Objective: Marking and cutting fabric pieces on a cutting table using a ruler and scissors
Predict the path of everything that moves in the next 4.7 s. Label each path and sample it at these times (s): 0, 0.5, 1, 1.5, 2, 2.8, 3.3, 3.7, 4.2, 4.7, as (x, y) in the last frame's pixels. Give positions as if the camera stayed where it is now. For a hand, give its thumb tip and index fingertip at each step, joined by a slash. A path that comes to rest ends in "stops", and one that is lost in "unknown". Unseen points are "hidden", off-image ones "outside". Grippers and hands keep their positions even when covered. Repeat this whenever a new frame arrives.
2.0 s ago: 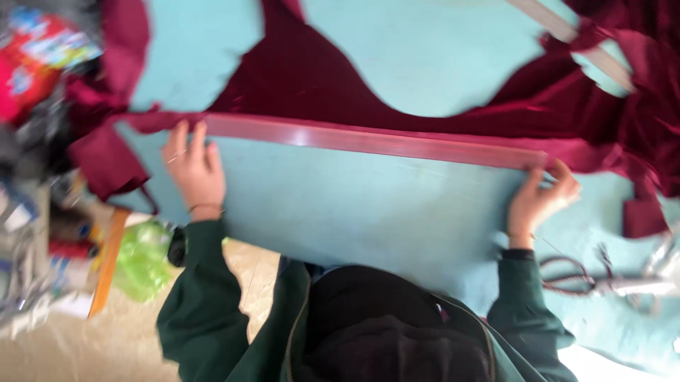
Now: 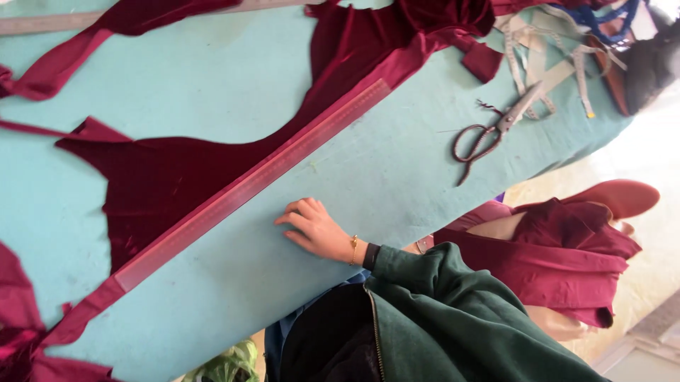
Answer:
white tailor's chalk: hidden (274, 256) (312, 211) (222, 212) (138, 245) (113, 265) (147, 243) (174, 225) (270, 149) (240, 182)
right hand: (283, 231)/(279, 222) (313, 250)/(299, 246) (313, 218)/(312, 226) (221, 217)/(228, 212) (128, 242)/(132, 246) (115, 264)/(102, 270) (185, 216)/(192, 213) (176, 222)/(174, 225) (278, 139)/(283, 144) (245, 178)/(247, 177)

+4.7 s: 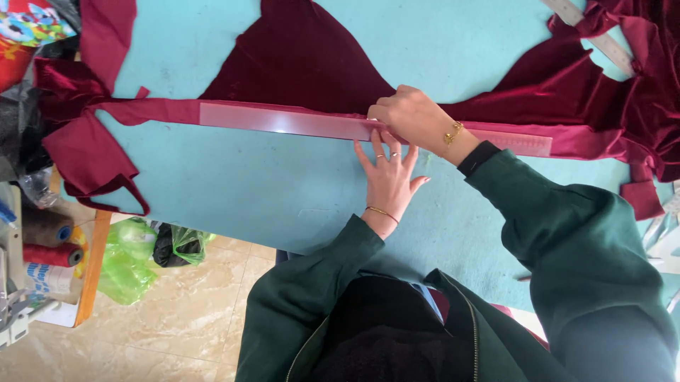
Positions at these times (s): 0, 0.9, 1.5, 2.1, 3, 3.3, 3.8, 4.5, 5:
clear plastic ruler with red edge: (367, 129) (367, 129) (367, 129) (367, 129) (388, 125) (382, 124) (390, 125) (401, 202) (408, 211)
white tailor's chalk: (372, 120) (466, 126) (525, 130) (574, 136) (532, 190) stops
large tailor's scissors: (595, 266) (595, 266) (595, 266) (595, 266) (595, 266) (595, 266) (597, 267) (630, 307) (654, 287)
left hand: (423, 178)/(411, 140) (500, 180)/(500, 146) (538, 184)/(540, 150) (536, 173)/(545, 142) (406, 141)/(393, 126) (400, 145)/(390, 120) (401, 142)/(393, 117) (419, 218)/(429, 195) (422, 222)/(425, 206)
right hand: (379, 120)/(384, 122) (491, 128)/(495, 133) (531, 125)/(538, 133) (580, 135)/(581, 137) (542, 204)/(548, 191) (548, 248)/(579, 245) (556, 272)/(582, 271) (583, 338)/(610, 328) (608, 298)/(637, 273)

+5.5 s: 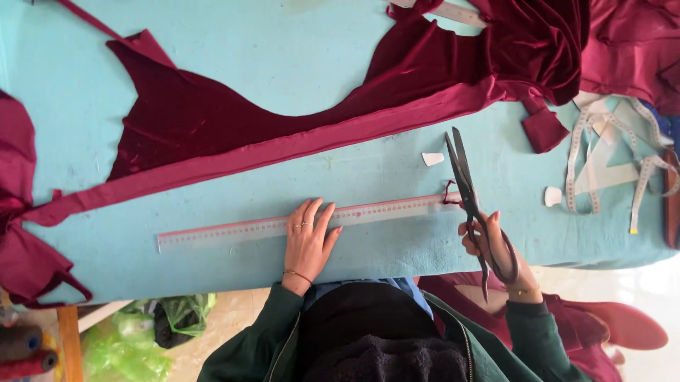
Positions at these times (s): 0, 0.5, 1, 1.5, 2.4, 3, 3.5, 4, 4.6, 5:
large tailor's scissors: (473, 210) (466, 187) (469, 178) (519, 141) (497, 86) (492, 88) (471, 91) (457, 93) (434, 99) (410, 105)
left hand: (339, 228)/(333, 206) (353, 234)/(348, 201) (364, 224)/(355, 194) (465, 156)/(446, 126) (463, 149)/(441, 117) (463, 148)/(443, 115) (465, 146)/(445, 117) (465, 145)/(446, 114) (464, 147)/(449, 114) (463, 146)/(452, 115)
right hand: (499, 208)/(456, 225) (480, 177)/(449, 188) (477, 161)/(461, 192) (542, 139)/(525, 170) (520, 92)/(478, 86) (521, 86)/(477, 91) (488, 93)/(465, 109) (475, 98)/(454, 106) (446, 105)/(457, 110) (415, 114)/(426, 118)

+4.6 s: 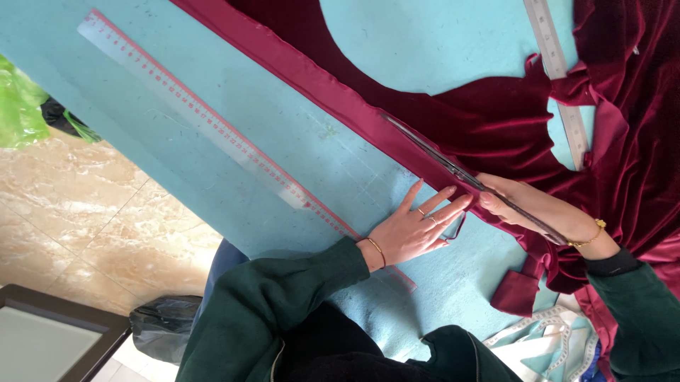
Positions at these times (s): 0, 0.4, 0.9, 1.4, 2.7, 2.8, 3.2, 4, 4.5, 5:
large tailor's scissors: (473, 180) (448, 162) (420, 143) (408, 138) (361, 103) (358, 102) (342, 92) (302, 63) (271, 39) (266, 32)
left hand: (447, 241)/(468, 204) (447, 239)/(470, 208) (446, 242)/(467, 208) (432, 248)/(449, 216) (330, 137)/(290, 78) (319, 123)/(276, 65) (252, 51)/outside (212, 26)/outside outside outside
right hand: (476, 199)/(478, 210) (444, 176)/(448, 188) (415, 157)/(433, 171) (409, 151)/(427, 167) (349, 113)/(384, 127) (351, 113)/(384, 128) (331, 104)/(359, 120) (293, 76)/(314, 94) (258, 49)/(293, 70) (255, 39)/(288, 62)

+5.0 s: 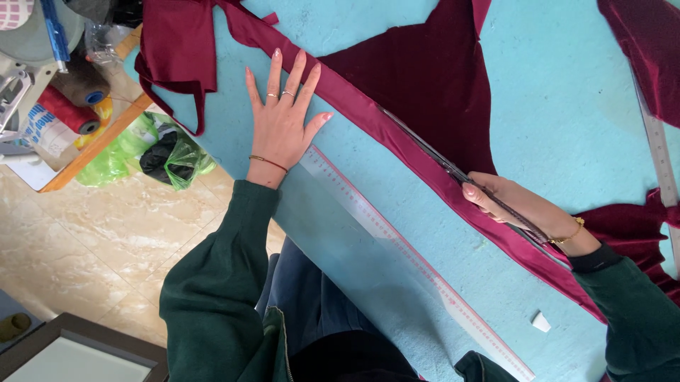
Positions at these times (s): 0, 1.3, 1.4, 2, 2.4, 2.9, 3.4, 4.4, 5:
large tailor's scissors: (465, 178) (412, 138) (411, 136) (409, 120) (438, 203) (309, 246) (251, 150) (444, 271) outside
large burgundy velvet fabric: (627, 233) (627, 233) (627, 233) (627, 233) (627, 233) (627, 233) (627, 233) (627, 233) (625, 260)
left hand: (336, 112)/(319, 65) (319, 94)/(300, 47) (318, 93)/(299, 46) (314, 92)/(294, 45) (291, 86)/(283, 47) (266, 87)/(276, 53) (280, 77)/(283, 46) (292, 74)/(292, 44) (382, 70)/(376, 69)
right hand: (460, 186)/(481, 202) (407, 145)/(429, 163) (406, 140)/(419, 160) (404, 129)/(414, 154) (447, 246)/(408, 231) (326, 267)/(295, 235) (243, 150)/(244, 138) (407, 282)/(441, 283) outside

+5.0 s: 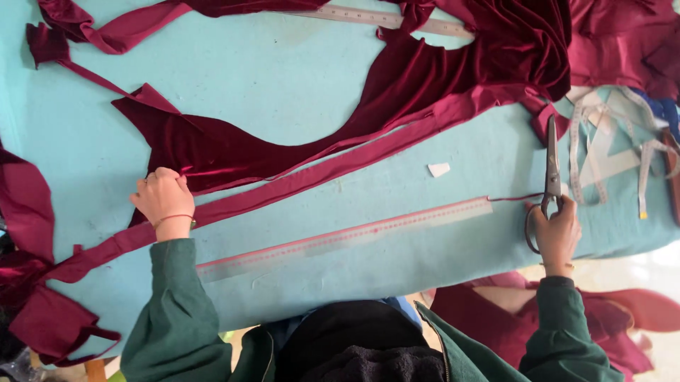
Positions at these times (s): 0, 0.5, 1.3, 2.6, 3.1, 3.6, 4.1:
large tailor's scissors: (551, 189) (544, 182) (453, 174) (513, 172) stops
long burgundy fabric strip: (308, 177) (308, 177) (302, 184) (294, 171) (485, 128) hidden hidden
thin burgundy fabric trimming: hidden (275, 79) (275, 79) (275, 79) (275, 79) (275, 79) (174, 96)
left hand: (179, 179)/(174, 183) (331, 104)/(327, 97) (371, 142)/(364, 143) (287, 165)/(297, 155) (412, 188)/(410, 171) (257, 115)/(222, 93) (269, 85)/(239, 65)
right hand: (533, 207)/(558, 199) (535, 199)/(530, 193) (479, 183)/(440, 186) (500, 202)/(519, 174) (530, 132)/(535, 105) (556, 64)/(568, 85) (437, 174)/(433, 142)

